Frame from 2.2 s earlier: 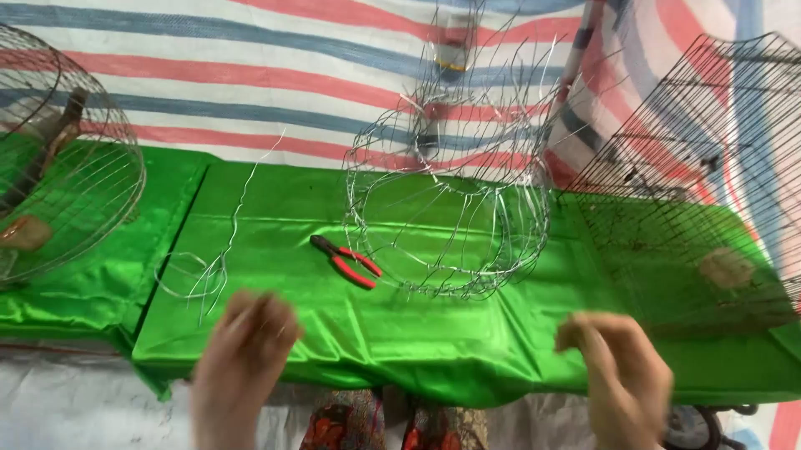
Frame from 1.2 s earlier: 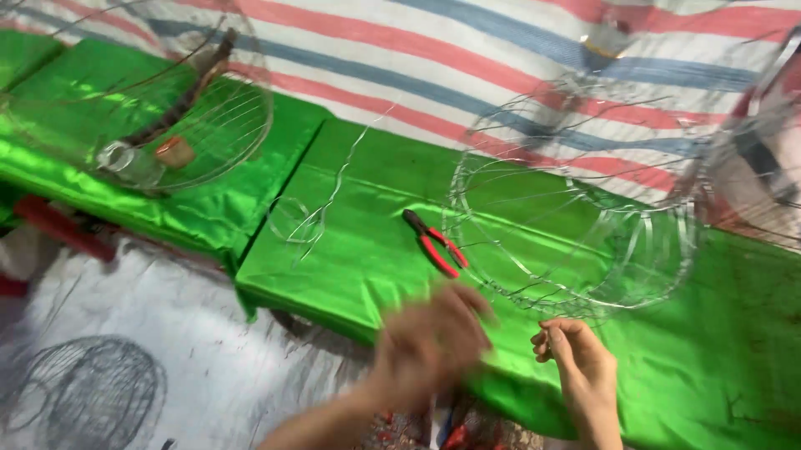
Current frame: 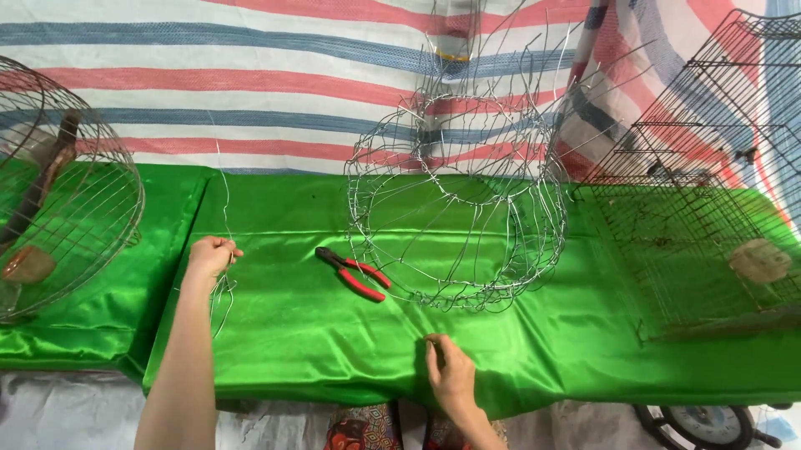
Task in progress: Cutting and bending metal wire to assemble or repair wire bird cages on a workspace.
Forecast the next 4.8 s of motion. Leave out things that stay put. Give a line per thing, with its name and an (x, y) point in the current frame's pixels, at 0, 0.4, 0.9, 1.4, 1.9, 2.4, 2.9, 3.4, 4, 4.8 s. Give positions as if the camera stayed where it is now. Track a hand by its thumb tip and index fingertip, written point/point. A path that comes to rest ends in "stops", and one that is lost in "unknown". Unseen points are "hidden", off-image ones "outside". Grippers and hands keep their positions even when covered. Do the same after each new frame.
long silver wire with a curled end: (230, 238) (199, 223) (186, 249) (270, 323) (283, 315) (324, 315) (207, 305) (203, 300) (233, 296) (359, 370)
red-handled cutting pliers: (350, 271) (350, 271) (350, 271) (350, 271) (350, 271) (350, 271) (350, 271) (352, 274) (345, 283) (396, 405)
left hand: (231, 247)/(235, 245) (203, 225)/(207, 223) (192, 262)/(196, 242) (265, 334)/(282, 320) (276, 330)/(286, 308) (317, 321)/(326, 315) (210, 316)/(222, 309) (204, 314)/(218, 306) (231, 308)/(245, 299) (342, 390)/(341, 376)
right hand: (431, 346)/(428, 341) (428, 347)/(425, 342) (425, 350)/(423, 348) (428, 336)/(426, 278) (484, 300)/(464, 293) (430, 317)/(420, 289) (352, 295)/(348, 269) (352, 282)/(351, 273) (348, 289)/(352, 274) (399, 424)/(391, 376)

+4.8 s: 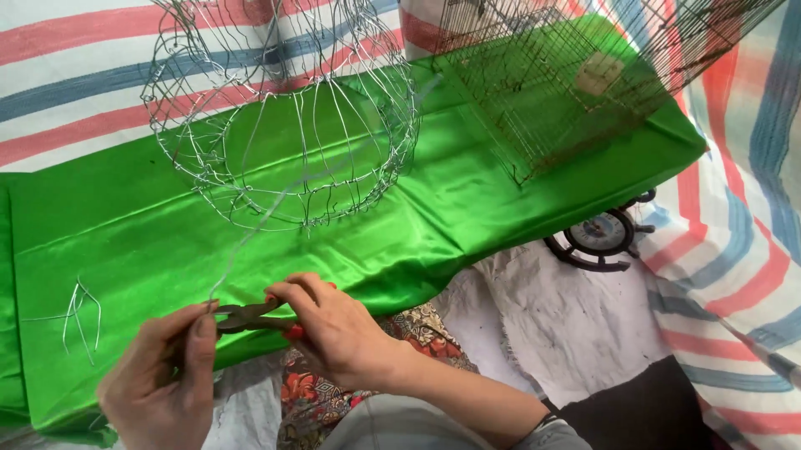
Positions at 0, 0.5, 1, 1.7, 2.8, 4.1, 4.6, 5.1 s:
long silver wire with a curled end: (210, 300) (231, 286) (228, 284) (242, 270) (269, 292) (241, 275) (252, 271) (255, 269)
red-handled cutting pliers: (275, 318) (291, 297) (284, 296) (289, 295) (307, 319) (307, 278) (297, 287) (300, 291)
left hand: (209, 327)/(205, 315) (222, 305)/(212, 295) (219, 300)/(210, 289) (227, 290)/(241, 269) (240, 324)/(264, 319) (185, 297)/(234, 287) (166, 297)/(200, 294) (205, 280)/(229, 271)
right hand: (297, 334)/(268, 295) (302, 313)/(288, 267) (301, 310)/(290, 277) (307, 310)/(301, 294) (320, 333)/(302, 321) (306, 291)/(306, 298) (295, 304)/(293, 301) (306, 310)/(305, 309)

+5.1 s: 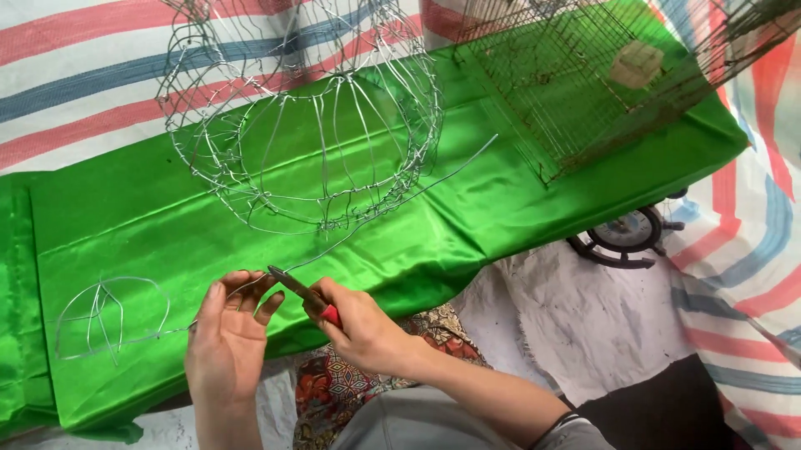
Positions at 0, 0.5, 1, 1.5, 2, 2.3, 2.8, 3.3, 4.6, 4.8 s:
long silver wire with a curled end: (268, 276) (249, 272) (241, 276) (233, 285) (238, 278) (236, 276) (234, 280) (228, 286) (237, 292) (238, 293)
red-handled cutting pliers: (315, 301) (301, 304) (297, 304) (293, 315) (295, 310) (294, 308) (293, 312) (289, 314) (291, 309) (292, 308)
left hand: (217, 289)/(242, 278) (196, 300)/(223, 282) (180, 300)/(214, 280) (174, 308)/(196, 283) (173, 300)/(203, 273) (183, 295)/(208, 276) (178, 299)/(204, 274) (173, 303)/(192, 271) (202, 303)/(219, 298) (206, 304)/(222, 300)
right hand: (321, 319)/(319, 318) (296, 323)/(297, 320) (300, 326)/(295, 316) (289, 332)/(275, 328) (285, 327)/(298, 332) (282, 324)/(294, 327) (284, 327)/(289, 327) (285, 331)/(282, 325) (307, 328)/(301, 319) (309, 329)/(303, 321)

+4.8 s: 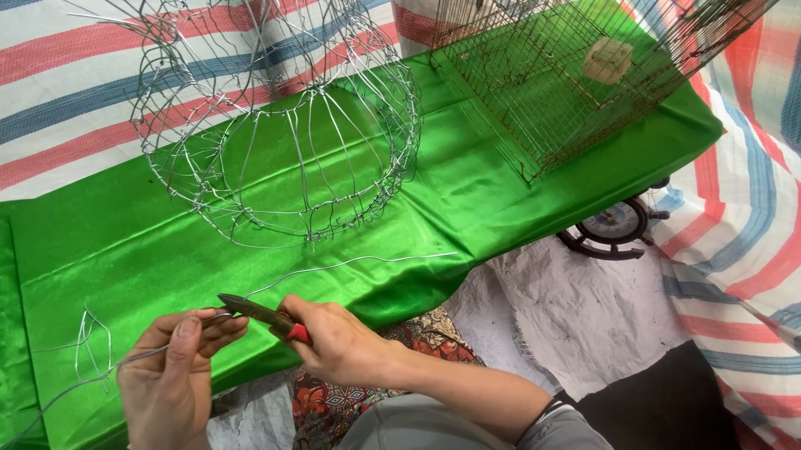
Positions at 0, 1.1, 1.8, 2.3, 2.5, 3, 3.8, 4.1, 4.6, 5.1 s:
long silver wire with a curled end: (225, 311) (246, 298) (241, 298) (257, 290) (272, 285) (280, 277) (271, 309) (265, 307) (210, 308) (197, 305)
red-handled cutting pliers: (280, 323) (303, 317) (296, 326) (307, 319) (313, 317) (319, 310) (326, 324) (322, 319) (279, 321) (260, 331)
left hand: (192, 325)/(208, 319) (208, 312)/(226, 309) (168, 324)/(212, 306) (203, 318)/(230, 299) (219, 302)/(249, 287) (230, 299)/(258, 284) (217, 315)/(258, 312) (206, 302)/(240, 291) (69, 328)/(146, 338) (50, 331)/(132, 336)
right hand: (299, 342)/(292, 335) (308, 335)/(293, 305) (293, 340)/(296, 340) (310, 338)/(304, 334) (300, 330)/(304, 332) (310, 322)/(301, 308) (329, 338)/(316, 306) (320, 329)/(319, 306) (282, 337)/(285, 334) (247, 347)/(258, 355)

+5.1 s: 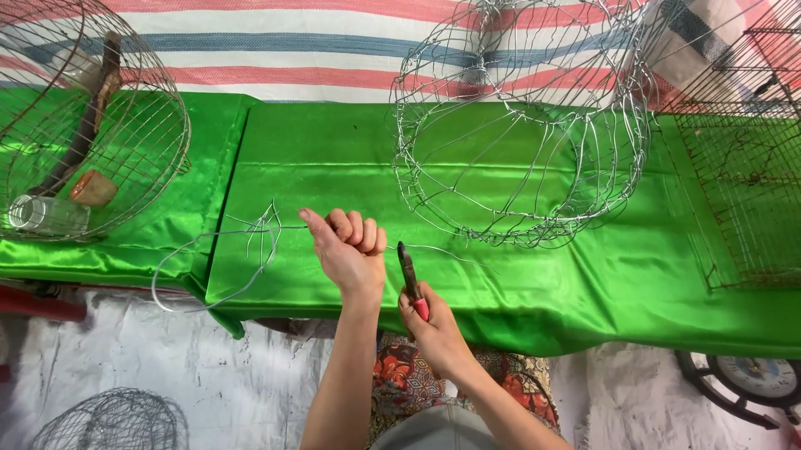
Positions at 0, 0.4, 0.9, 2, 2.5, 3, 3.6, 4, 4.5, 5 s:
long silver wire with a curled end: (388, 246) (372, 252) (361, 229) (325, 257) (339, 264) (385, 242) (379, 235) (382, 234) (387, 238) (388, 242)
red-handled cutting pliers: (414, 292) (402, 302) (407, 272) (389, 305) (392, 318) (423, 272) (417, 263) (422, 264) (416, 265) (417, 269)
left hand: (303, 213)/(341, 246) (273, 219)/(317, 252) (249, 197)/(295, 233) (223, 211)/(258, 251) (242, 203)/(264, 248) (309, 194)/(332, 228) (317, 192)/(327, 219) (320, 193)/(328, 220) (330, 196)/(337, 222) (335, 199)/(341, 228)
right hand: (399, 300)/(404, 311) (383, 311)/(391, 322) (395, 287)/(392, 278) (378, 321)/(373, 300) (384, 332)/(377, 311) (415, 283)/(416, 249) (407, 274)/(411, 235) (407, 273)/(412, 238) (402, 273)/(409, 241) (404, 278)/(410, 246)

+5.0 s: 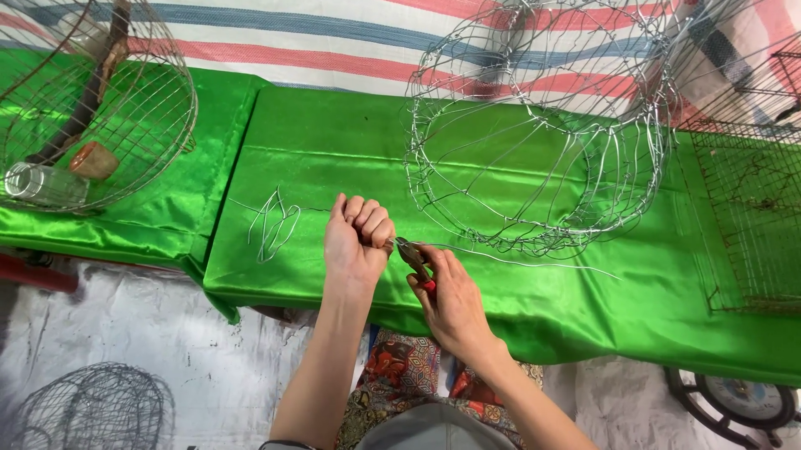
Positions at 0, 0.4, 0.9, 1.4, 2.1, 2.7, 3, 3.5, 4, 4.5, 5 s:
long silver wire with a curled end: (394, 241) (397, 240) (398, 246) (399, 247) (408, 219) (385, 233) (380, 223) (378, 236) (375, 234) (348, 220) (335, 229)
red-handled cutting pliers: (422, 271) (429, 272) (434, 271) (439, 270) (426, 260) (411, 280) (411, 277) (407, 279) (401, 271) (381, 251) (369, 254)
left hand: (344, 193)/(348, 223) (343, 196)/(348, 225) (346, 199)/(350, 226) (355, 205)/(355, 227) (362, 208)/(366, 221) (378, 253)/(377, 224) (362, 238)/(372, 222) (367, 248)/(378, 232) (364, 247)/(371, 229) (335, 231)/(346, 222) (320, 239)/(331, 229)
right hand: (408, 280)/(416, 247) (415, 280)/(424, 247) (421, 276)/(430, 242) (431, 269)/(436, 250) (411, 263)/(412, 263) (390, 285)/(393, 297) (393, 286)/(392, 271) (392, 289)/(391, 276) (385, 283)/(384, 274) (382, 261)/(383, 261) (373, 259)/(375, 260)

